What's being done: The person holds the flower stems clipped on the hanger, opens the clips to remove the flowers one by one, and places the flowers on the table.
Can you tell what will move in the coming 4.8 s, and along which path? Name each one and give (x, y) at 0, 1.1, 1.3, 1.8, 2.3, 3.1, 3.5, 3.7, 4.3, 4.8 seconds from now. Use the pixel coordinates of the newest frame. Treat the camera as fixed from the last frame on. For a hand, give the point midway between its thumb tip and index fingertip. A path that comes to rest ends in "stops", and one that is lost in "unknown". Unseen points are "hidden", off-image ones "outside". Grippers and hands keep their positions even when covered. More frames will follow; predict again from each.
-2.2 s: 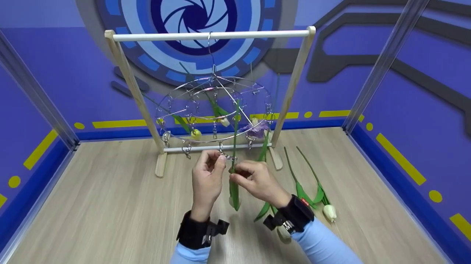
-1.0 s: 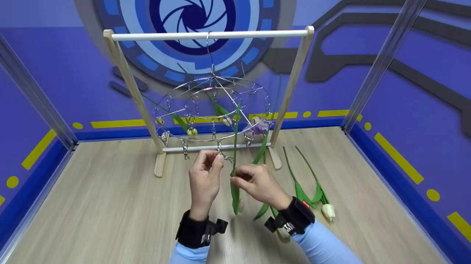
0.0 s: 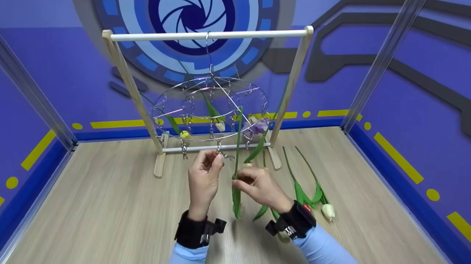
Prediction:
pale pink tulip: (236, 180) (243, 184) (244, 184) (248, 185) (254, 182) (267, 180) (270, 180) (270, 181) (270, 184) (267, 187)
left hand: (223, 158) (215, 154) (217, 154) (226, 156) (229, 162) (227, 175) (225, 176) (223, 175) (225, 176) (228, 178)
right hand: (236, 185) (242, 188) (243, 189) (248, 190) (253, 186) (266, 184) (270, 182) (270, 180) (270, 180) (268, 183)

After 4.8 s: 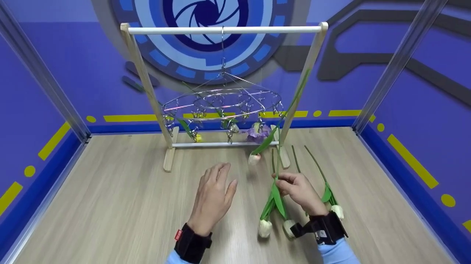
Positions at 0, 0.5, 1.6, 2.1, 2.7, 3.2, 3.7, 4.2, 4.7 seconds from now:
pale pink tulip: (275, 186) (272, 189) (263, 191) (259, 192) (256, 191) (255, 190) (256, 192) stops
right hand: (277, 182) (274, 185) (266, 188) (262, 190) stops

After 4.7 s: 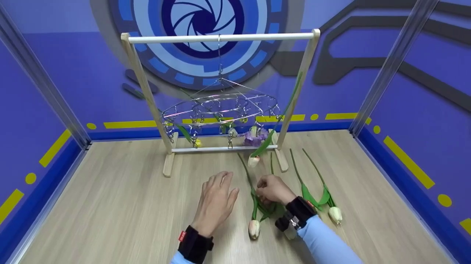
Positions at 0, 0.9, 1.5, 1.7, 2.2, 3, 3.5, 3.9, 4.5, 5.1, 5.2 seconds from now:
pale pink tulip: (272, 133) (272, 133) (272, 133) (272, 133) (272, 133) (272, 133) (275, 136) (277, 136) (272, 141) (268, 144) (268, 144)
left hand: (237, 183) (238, 182) (244, 181) (250, 179) (266, 165) (275, 138) (275, 126) (274, 122) (272, 129) (269, 135) (267, 135)
right hand: (259, 193) (272, 187) (277, 177) (280, 173) (284, 155) (277, 136) (272, 137) (271, 141) (270, 149) (267, 153) (266, 153)

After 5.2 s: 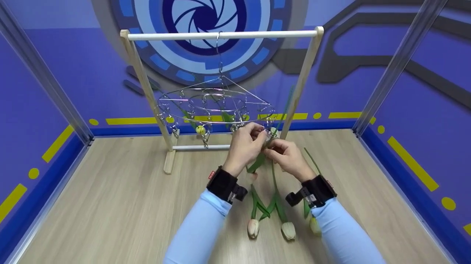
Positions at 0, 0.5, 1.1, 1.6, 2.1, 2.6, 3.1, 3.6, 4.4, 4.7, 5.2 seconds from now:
pale pink tulip: (268, 144) (266, 149) (261, 153) (258, 156) (256, 161) (255, 163) (256, 165) (256, 166) (255, 169) (256, 172) (258, 174)
left hand: (268, 134) (262, 136) (260, 142) (256, 146) (253, 150) (251, 151) (250, 152) (249, 151) (249, 151) (248, 150) (248, 145)
right hand: (267, 153) (265, 158) (261, 162) (259, 166) (257, 170) (257, 171) (256, 173) (256, 173) (256, 177) (257, 180) (259, 183)

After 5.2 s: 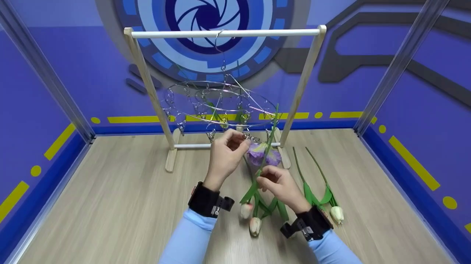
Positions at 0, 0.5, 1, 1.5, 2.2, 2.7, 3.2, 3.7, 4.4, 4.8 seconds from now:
pale pink tulip: (260, 172) (262, 173) (264, 174) (267, 174) (274, 175) (276, 178) (269, 182) (258, 187) (246, 190) (239, 191)
left hand: (251, 143) (251, 143) (245, 149) (230, 157) (217, 171) (215, 176) (215, 178) stops
right hand: (261, 181) (262, 183) (264, 183) (267, 182) (275, 180) (277, 183) (270, 186) (258, 190) (245, 193) (239, 195)

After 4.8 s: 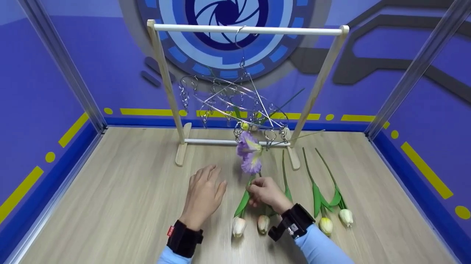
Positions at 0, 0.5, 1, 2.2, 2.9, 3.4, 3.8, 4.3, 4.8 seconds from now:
pale pink tulip: (249, 188) (245, 190) (242, 191) (238, 191) (224, 192) (222, 192) (229, 193) (238, 194) (240, 194)
right hand: (249, 192) (247, 195) (244, 195) (241, 194) (233, 199) (220, 200) (229, 203) (238, 203) (243, 200)

